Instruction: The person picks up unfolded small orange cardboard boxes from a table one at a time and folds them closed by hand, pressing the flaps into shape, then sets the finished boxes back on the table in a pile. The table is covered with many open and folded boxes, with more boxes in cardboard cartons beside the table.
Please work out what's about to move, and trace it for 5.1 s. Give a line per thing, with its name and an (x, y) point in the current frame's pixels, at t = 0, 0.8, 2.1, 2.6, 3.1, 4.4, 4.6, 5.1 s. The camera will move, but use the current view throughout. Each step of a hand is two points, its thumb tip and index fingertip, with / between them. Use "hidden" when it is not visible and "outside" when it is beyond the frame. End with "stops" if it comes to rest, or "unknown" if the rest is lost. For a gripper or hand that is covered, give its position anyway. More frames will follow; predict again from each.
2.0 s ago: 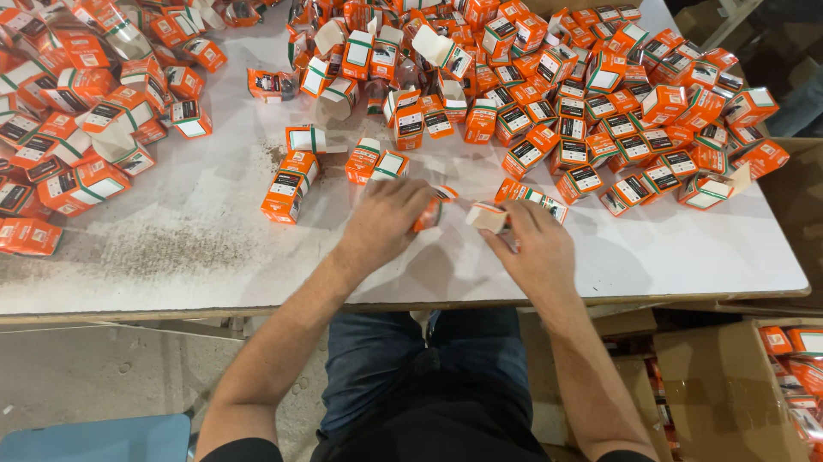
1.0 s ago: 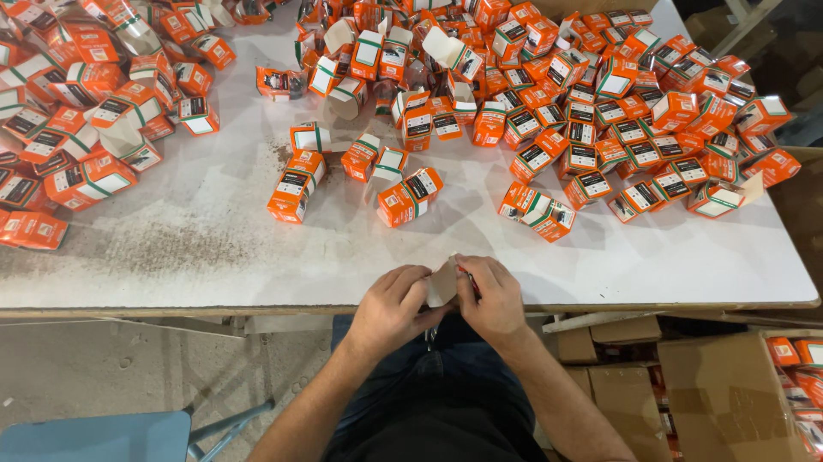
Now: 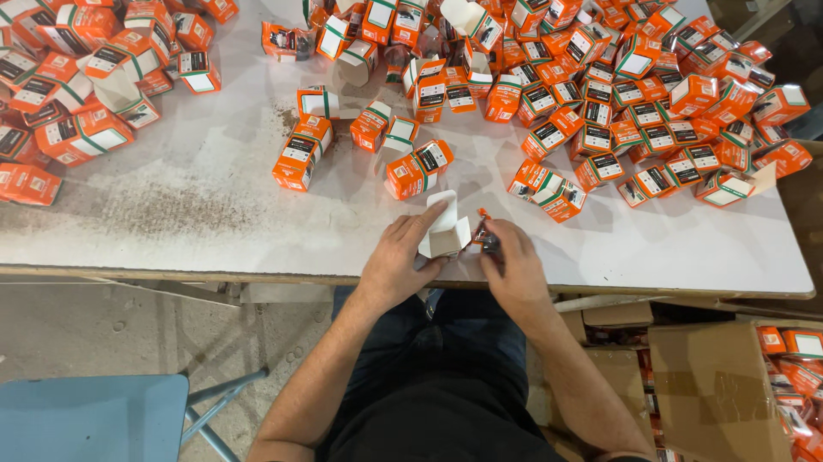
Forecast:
small orange cardboard box: (445, 237) (446, 238) (451, 245) (450, 249) (469, 252) (620, 193) stops
small part in orange plastic wrapper: (486, 236) (448, 240) (440, 248) hidden hidden hidden hidden hidden
small part in orange plastic wrapper: hidden hidden hidden hidden hidden hidden (347, 4) (487, 246)
left hand: (443, 264)/(441, 202) (439, 266)/(442, 228) (436, 269)/(436, 253) (437, 272)/(431, 246) (428, 277)/(441, 250) (382, 56)/(379, 18) (366, 10)/outside (467, 253)/(458, 245)
right hand: (481, 257)/(495, 222) (462, 245)/(461, 234) (453, 256)/(460, 230) (448, 263)/(451, 246) (478, 276)/(475, 260) (476, 254)/(513, 208) (509, 241)/(545, 206) (489, 251)/(493, 212)

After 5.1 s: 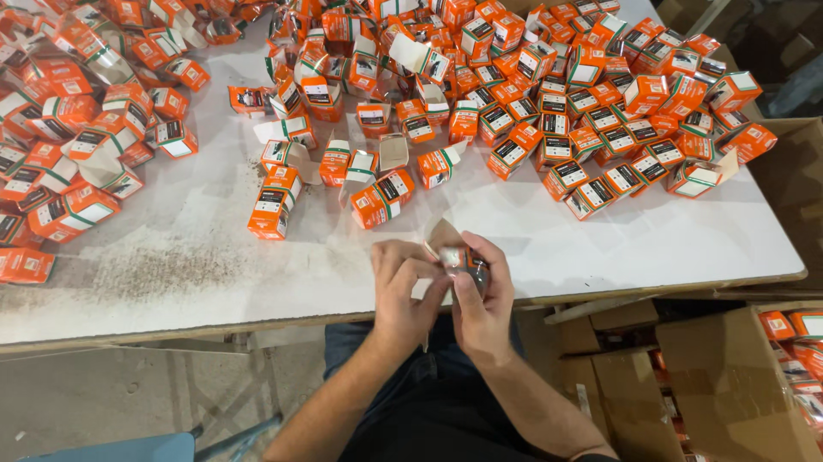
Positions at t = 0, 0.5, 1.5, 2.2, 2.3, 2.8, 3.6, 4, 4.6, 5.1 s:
small orange cardboard box: (444, 244) (437, 243) (433, 273) (431, 267) (431, 267) (435, 265) (433, 277) (429, 277) (489, 225) (552, 188)
small part in orange plastic wrapper: (465, 266) (551, 270) (467, 257) (433, 268) (433, 269) (428, 261) hidden hidden hidden hidden
left hand: (449, 275)/(437, 268) (448, 275)/(428, 239) (431, 298)/(427, 258) (435, 293)/(427, 254) (434, 292)/(427, 255) (424, 298)/(430, 271) (429, 298)/(410, 278) (428, 299)/(422, 275) (405, 200)/(405, 189) (388, 101)/(390, 94)
right hand: (466, 271)/(467, 231) (538, 251)/(529, 243) (457, 267)/(461, 242) (433, 283)/(436, 252) (433, 283)/(435, 254) (439, 294)/(441, 254) (441, 293)/(436, 272) (441, 289)/(435, 275) (494, 250)/(492, 229) (527, 246)/(533, 227)

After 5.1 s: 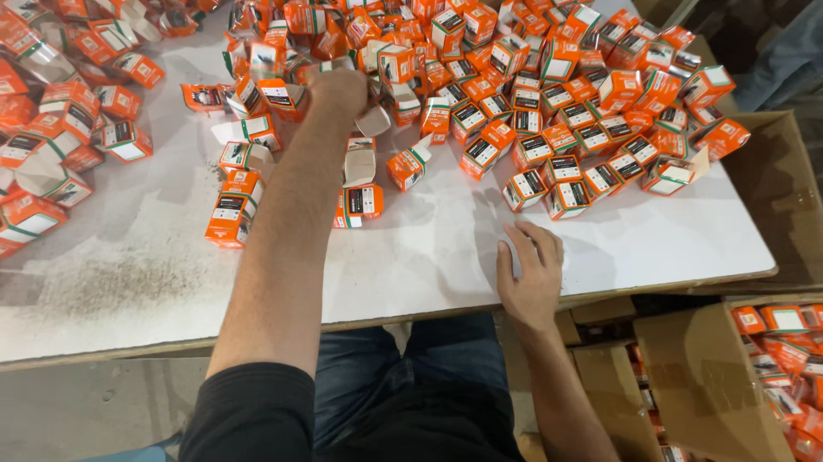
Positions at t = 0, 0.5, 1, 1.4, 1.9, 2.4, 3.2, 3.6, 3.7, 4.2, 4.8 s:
small orange cardboard box: (408, 167) (408, 167) (416, 160) (436, 209) (412, 274) (410, 269) (406, 266) (408, 266) (409, 264) (412, 264) (411, 271)
small part in orange plastic wrapper: hidden (406, 105) (509, 243) (503, 256) (459, 265) (454, 264) (413, 266) (412, 262) (412, 261) (416, 261) hidden
left hand: (361, 96)/(363, 89) (409, 126)/(411, 104) (438, 186)/(433, 168) (429, 232)/(431, 197) (390, 294)/(396, 275) (403, 299)/(391, 285) (414, 291)/(405, 244) (416, 291)/(400, 250) (414, 290)/(393, 252) (409, 289)/(407, 270) (407, 292)/(393, 269)
right hand: (504, 246)/(509, 227) (508, 235)/(516, 195) (512, 225)/(508, 210) (511, 222)/(496, 245) (434, 254)/(440, 253) (434, 249)/(444, 249) (424, 284)/(414, 263) (419, 281)/(421, 257) (417, 285)/(420, 260) (426, 282)/(428, 249) (421, 290)/(415, 259)

